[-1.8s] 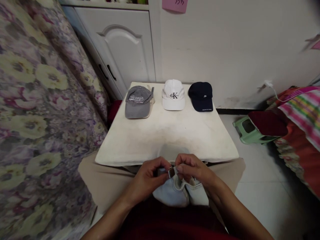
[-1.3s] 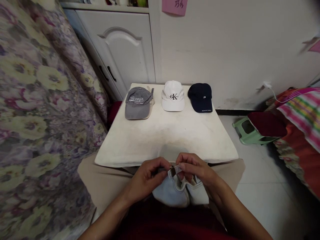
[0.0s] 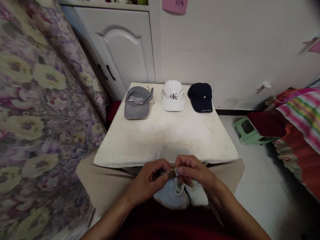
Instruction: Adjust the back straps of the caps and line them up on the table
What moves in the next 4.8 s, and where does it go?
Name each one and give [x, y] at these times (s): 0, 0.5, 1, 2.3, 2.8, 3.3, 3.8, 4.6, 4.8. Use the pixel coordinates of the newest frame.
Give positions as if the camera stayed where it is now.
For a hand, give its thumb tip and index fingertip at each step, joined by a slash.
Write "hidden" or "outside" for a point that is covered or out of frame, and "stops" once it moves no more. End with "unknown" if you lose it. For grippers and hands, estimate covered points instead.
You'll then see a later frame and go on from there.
left hand: [172, 175]/[169, 180] [170, 171]/[164, 177] [166, 166]/[160, 171] [173, 173]/[167, 178] [174, 176]/[170, 178] [174, 176]/[169, 177] [176, 176]/[165, 177] [171, 173]/[168, 176] [171, 173]/[167, 176]
right hand: [176, 171]/[178, 174] [195, 177]/[191, 175] [201, 184]/[184, 174] [182, 175]/[182, 176] [178, 174]/[180, 177] [179, 174]/[181, 177] [178, 174]/[181, 176] [175, 176]/[176, 168] [176, 176]/[175, 169]

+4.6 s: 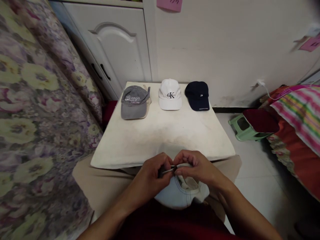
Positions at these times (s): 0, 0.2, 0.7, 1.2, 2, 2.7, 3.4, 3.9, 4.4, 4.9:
left hand: [170, 172]/[167, 175] [170, 172]/[166, 175] [170, 172]/[172, 169] [170, 174]/[178, 168] [168, 181]/[177, 162] [176, 171]/[171, 173] [177, 173]/[173, 175] [174, 174]/[176, 169] [175, 177]/[177, 172] [173, 176]/[175, 172]
right hand: [174, 174]/[175, 167] [175, 175]/[174, 167] [176, 178]/[173, 170] [177, 176]/[178, 173] [186, 168]/[181, 167] [180, 170]/[179, 167] [181, 170]/[182, 170] [181, 170]/[183, 170] [180, 169]/[181, 172] [182, 171]/[184, 174]

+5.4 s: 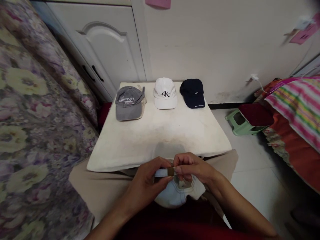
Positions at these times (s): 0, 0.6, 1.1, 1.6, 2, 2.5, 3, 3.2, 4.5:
left hand: [172, 176]/[173, 172] [175, 181]/[177, 164] [168, 180]/[173, 166] [179, 174]/[179, 172] [176, 173]/[176, 170] [173, 171]/[177, 166] [175, 174]/[177, 164] [175, 174]/[176, 167] [175, 177]/[178, 167]
right hand: [175, 171]/[178, 172] [178, 172]/[178, 170] [181, 169]/[181, 169] [178, 167]/[179, 168] [181, 167]/[183, 171] [179, 168]/[182, 172] [179, 168]/[182, 172] [178, 168]/[181, 172] [177, 168]/[180, 173]

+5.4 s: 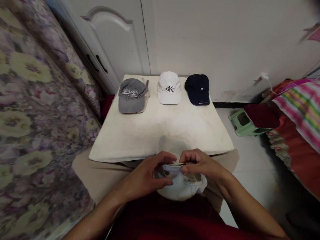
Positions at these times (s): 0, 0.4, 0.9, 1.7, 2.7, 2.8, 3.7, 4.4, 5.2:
light blue baseball cap: [178, 177] [178, 176] [177, 177] [177, 174] [176, 176] [176, 176] [175, 175] [174, 175] [173, 173]
left hand: [174, 183]/[176, 162] [168, 175]/[169, 168] [168, 172]/[169, 170] [171, 165]/[164, 169] [169, 163]/[162, 165] [169, 163]/[162, 165] [168, 162]/[168, 161] [167, 163]/[167, 160] [170, 166]/[167, 166]
right hand: [180, 172]/[182, 169] [182, 169]/[185, 167] [181, 171]/[175, 168] [178, 167]/[179, 168] [178, 164]/[181, 169] [178, 165]/[182, 168] [179, 164]/[181, 167] [180, 163]/[179, 167] [189, 174]/[187, 169]

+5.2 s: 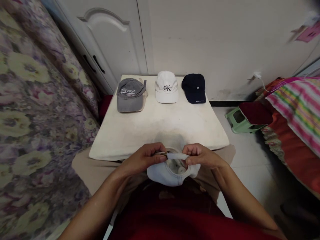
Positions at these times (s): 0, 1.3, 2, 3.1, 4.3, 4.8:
left hand: [168, 158]/[165, 159] [170, 160]/[174, 157] [167, 166]/[169, 157] [167, 163]/[165, 162] [168, 165]/[172, 157] [169, 164]/[174, 155]
right hand: [187, 165]/[184, 161] [190, 174]/[182, 170] [177, 162]/[176, 157] [174, 165]/[172, 158] [172, 160]/[177, 161] [174, 159]/[179, 160]

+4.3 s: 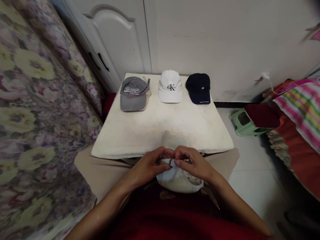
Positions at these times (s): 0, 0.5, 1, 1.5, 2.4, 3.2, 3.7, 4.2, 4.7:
left hand: [170, 167]/[174, 159] [171, 167]/[177, 158] [171, 164]/[178, 157] [173, 168]/[178, 159] [171, 167]/[178, 159] [173, 165]/[176, 160] [167, 161]/[170, 156] [174, 164]/[171, 164] [174, 161]/[173, 164]
right hand: [175, 163]/[180, 164] [177, 162]/[182, 163] [177, 163]/[181, 164] [178, 163]/[183, 164] [180, 165]/[181, 164] [177, 161]/[179, 162] [185, 167]/[182, 157] [182, 164]/[180, 158] [178, 163]/[175, 157]

